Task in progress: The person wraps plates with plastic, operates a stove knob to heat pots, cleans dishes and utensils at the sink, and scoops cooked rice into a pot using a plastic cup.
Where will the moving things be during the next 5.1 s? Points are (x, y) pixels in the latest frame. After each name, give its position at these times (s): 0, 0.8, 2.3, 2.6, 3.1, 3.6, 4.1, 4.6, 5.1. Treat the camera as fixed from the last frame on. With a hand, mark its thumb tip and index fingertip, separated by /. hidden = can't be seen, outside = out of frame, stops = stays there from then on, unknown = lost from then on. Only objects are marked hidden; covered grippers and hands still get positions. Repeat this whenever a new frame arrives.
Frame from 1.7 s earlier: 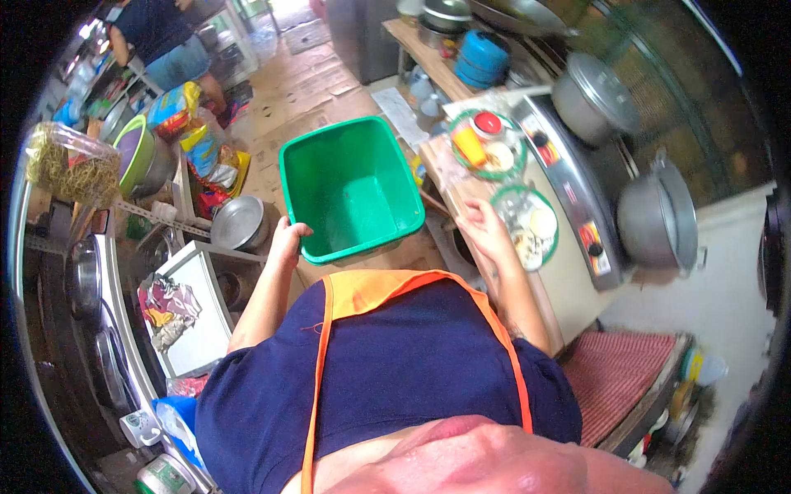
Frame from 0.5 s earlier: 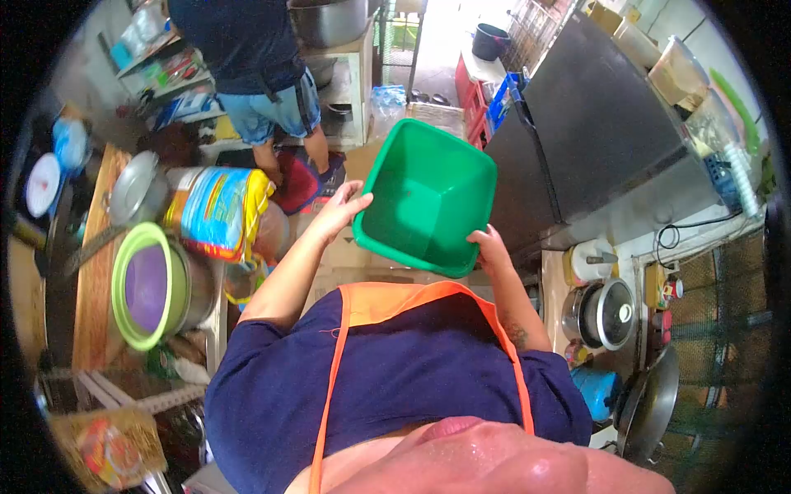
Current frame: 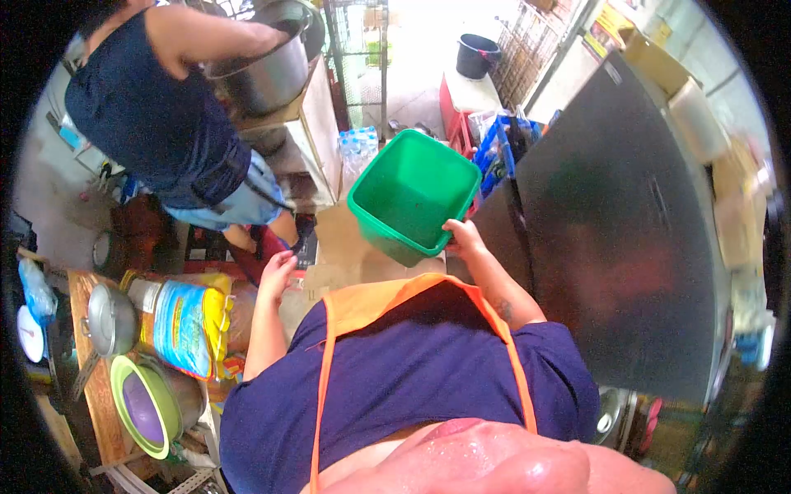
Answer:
green plastic bin: (414, 194) (454, 71) hidden hidden hidden hidden hidden hidden hidden
left hand: (294, 260)/(291, 254) (344, 136)/(341, 134) (386, 319)/(382, 328) (342, 360)/(325, 341) outside unknown
right hand: (446, 226)/(445, 218) (460, 79)/(460, 82) (286, 243)/(281, 247) (278, 323)/(274, 326) outside outside outside outside outside

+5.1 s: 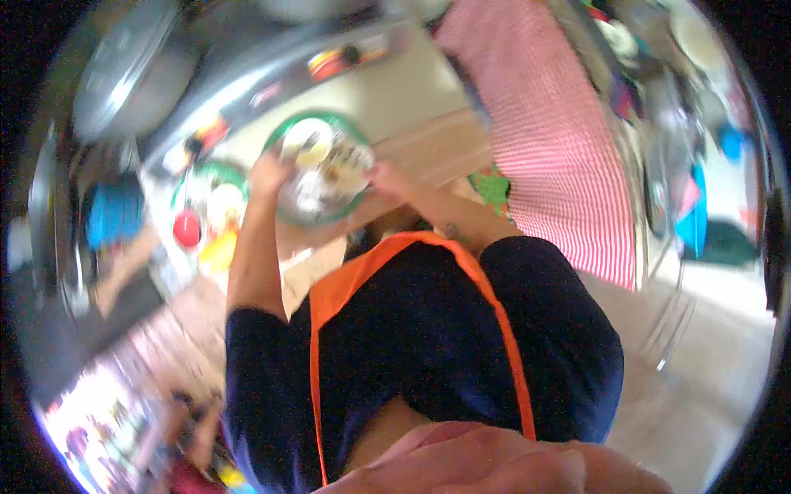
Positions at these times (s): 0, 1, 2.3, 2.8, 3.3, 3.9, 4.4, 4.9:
small cream bowl: (308, 141) (595, 25) hidden hidden hidden (641, 36) hidden hidden
patterned dish with fork: (347, 168) (623, 44) hidden hidden hidden hidden hidden hidden
orange plastic cup: (219, 252) hidden (221, 245) (201, 259) (227, 162) (607, 9) (652, 58) (640, 63)
red and white bowl: (188, 230) (188, 230) (188, 230) (193, 217) (284, 119) (629, 42) (643, 66) hidden
left hand: (295, 155)/(281, 137) (581, 15)/(575, 18) (210, 265)/(202, 271) (200, 272)/(192, 271) (231, 185)/(221, 177) (609, 14)/(607, 6) (651, 49)/(655, 41) (499, 131)/(490, 110)
right hand: (362, 171)/(362, 178) (623, 55)/(620, 59) (247, 188)/(246, 181) (190, 204)/(187, 197) (296, 106)/(293, 98) (635, 50)/(637, 51) (652, 67)/(659, 76) (536, 14)/(535, 9)

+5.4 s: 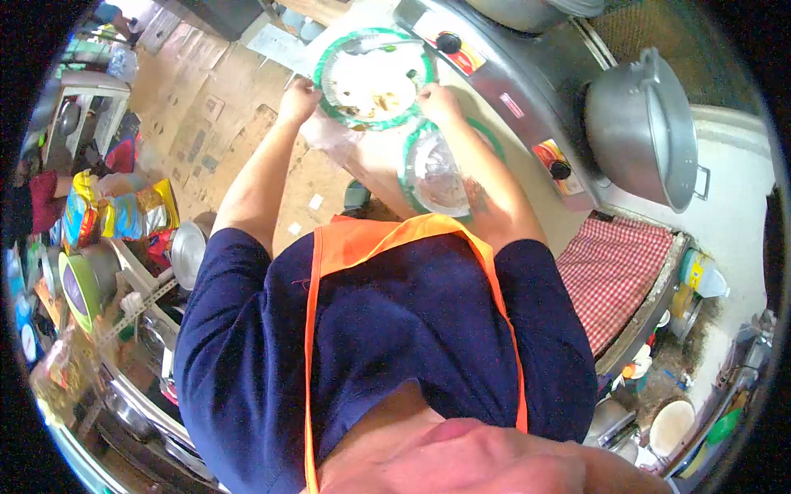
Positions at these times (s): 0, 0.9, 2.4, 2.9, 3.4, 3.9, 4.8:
green-rimmed plate: (373, 79) (361, 77) (575, 250) (565, 251) (569, 236) (575, 254) (566, 214)
small cream saucer: (388, 96) (363, 67) (650, 360) (643, 369) (643, 369) hidden hidden
metal spoon: (381, 47) (381, 47) (381, 47) (561, 167) (624, 186) hidden hidden
clear plastic wrap: (371, 84) (358, 84) (573, 246) (563, 247) (567, 232) (573, 249) (563, 181)
left hand: (320, 91)/(310, 86) (323, 81)/(319, 70) (563, 227)/(573, 212) (559, 223)/(566, 209) (559, 210)/(562, 192) (567, 241)/(571, 211) (551, 214)/(553, 181)
right hand: (416, 98)/(423, 94) (381, 69)/(376, 49) (643, 357)/(645, 352) (603, 252)/(609, 247) (643, 271)/(644, 265) (660, 322)/(665, 323) (630, 161)/(619, 148)

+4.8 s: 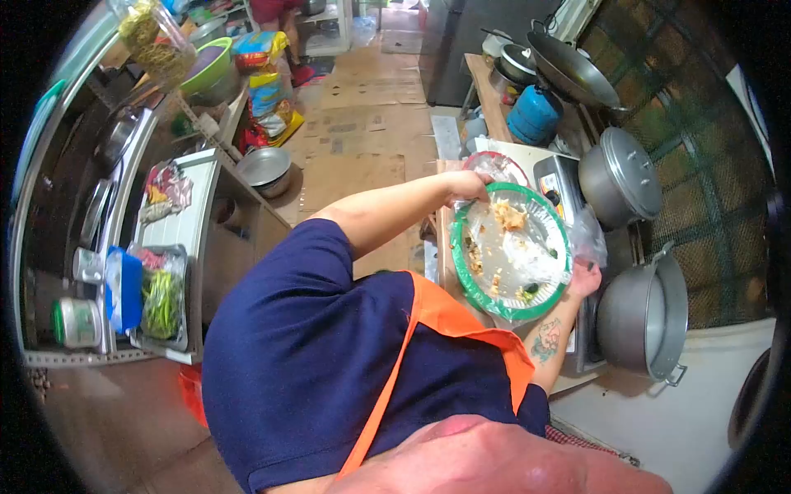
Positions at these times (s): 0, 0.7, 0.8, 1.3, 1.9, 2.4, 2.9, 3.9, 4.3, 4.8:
green-rimmed plate: (510, 251) (507, 246) (508, 249) (520, 284) (503, 310) (510, 296) (513, 271) (548, 387) (524, 435) (524, 435)
clear plastic wrap: (524, 247) (519, 258) (519, 261) (534, 294) (508, 282) (516, 276) (516, 264) (527, 384) (506, 434) (528, 420)
left hand: (485, 204)/(499, 193) (484, 202)/(490, 194) (488, 209)/(494, 200) (499, 237)/(511, 221) (493, 255)/(506, 234) (488, 246)/(497, 229) (484, 229)/(487, 222) (526, 350)/(520, 346) (507, 425)/(506, 420) (526, 400)/(527, 401)
right hand: (600, 263)/(590, 248) (566, 295)/(566, 288) (556, 302)/(557, 292) (613, 355)/(601, 342) (508, 258)/(495, 213) (541, 251)/(540, 229) (568, 289)/(569, 285) (534, 414)/(538, 404) (494, 449)/(496, 438) (529, 419)/(545, 422)

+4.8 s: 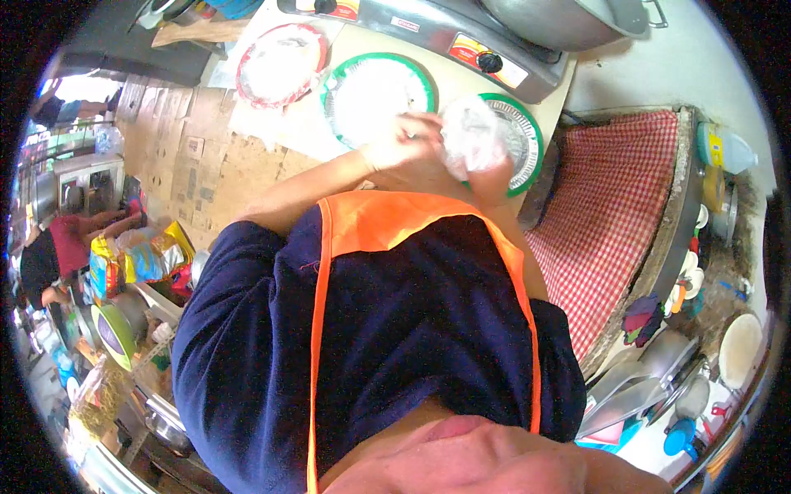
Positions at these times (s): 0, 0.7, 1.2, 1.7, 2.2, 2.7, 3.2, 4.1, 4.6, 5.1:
green-rimmed plate: (377, 101) (299, 95) (238, 100) (251, 125) (232, 134) (242, 127) (220, 108) (210, 85) (228, 65) (269, 96)
clear plastic wrap: (473, 138) (429, 57) (381, 108) stops
clear plastic wrap: (374, 101) (301, 96) (243, 98) (259, 113) (229, 136) (254, 119) (220, 104) (203, 106) (225, 84) (257, 120)
left hand: (430, 145)/(434, 143) (265, 96)/(267, 90) (193, 108)/(194, 98) (192, 139)/(189, 125) (176, 159)/(173, 145) (181, 154)/(180, 141) (175, 149)/(168, 139) (177, 137)/(164, 131) (198, 111)/(181, 112) (166, 90)/(197, 64)
right hand: (463, 145)/(480, 128) (423, 72)/(451, 54) (292, 43)/(275, 48) (316, 22)/(307, 38) (342, 49)/(338, 41) (335, 60)/(339, 53) (300, 65)/(281, 53) (256, 94)/(252, 86) (272, 61)/(296, 36) (337, 68)/(335, 58)

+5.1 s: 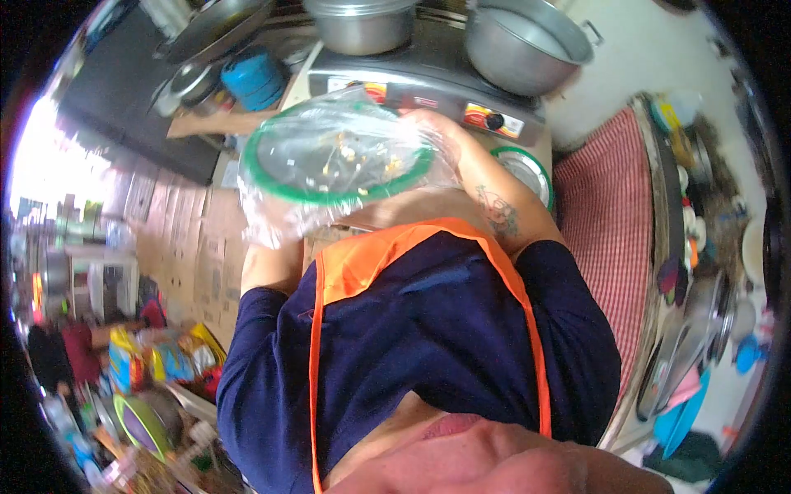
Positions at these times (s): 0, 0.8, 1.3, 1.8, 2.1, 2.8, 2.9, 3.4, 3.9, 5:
green-rimmed plate: (336, 154) (485, 135) (514, 131) (513, 194) stops
red-rimmed plate: (337, 154) (337, 154) (337, 154) (337, 154) (337, 154) (321, 150) (320, 151) (331, 157) (314, 136) (277, 107)
clear plastic wrap: (419, 164) (419, 164) (419, 164) (443, 167) (435, 176) (309, 123) (312, 141) (314, 146) hidden hidden
clear plastic wrap: (340, 167) (460, 163) (491, 193) (440, 179) (434, 183) (315, 128) (317, 145) (318, 150) hidden hidden
clear plastic wrap: hidden (323, 159) (323, 159) (323, 159) (323, 159) (321, 167) (320, 168) (331, 174) (317, 136) (272, 107)
left hand: (251, 132)/(284, 112) (412, 144)/(416, 136) (491, 184)/(482, 176) (426, 173)/(430, 169) (425, 188)/(434, 180) (305, 188)/(304, 190) (310, 189)/(307, 188) (303, 164)/(300, 169) (282, 148)/(286, 145) (247, 122)/(254, 116)
right hand: (399, 121)/(391, 116) (514, 161)/(512, 153) (514, 181)/(514, 167) (545, 213)/(560, 214) (474, 206)/(468, 169) (328, 116)/(324, 111) (323, 141)/(320, 134) (319, 162)/(317, 156) (339, 95)/(340, 88) (343, 128)/(344, 128)

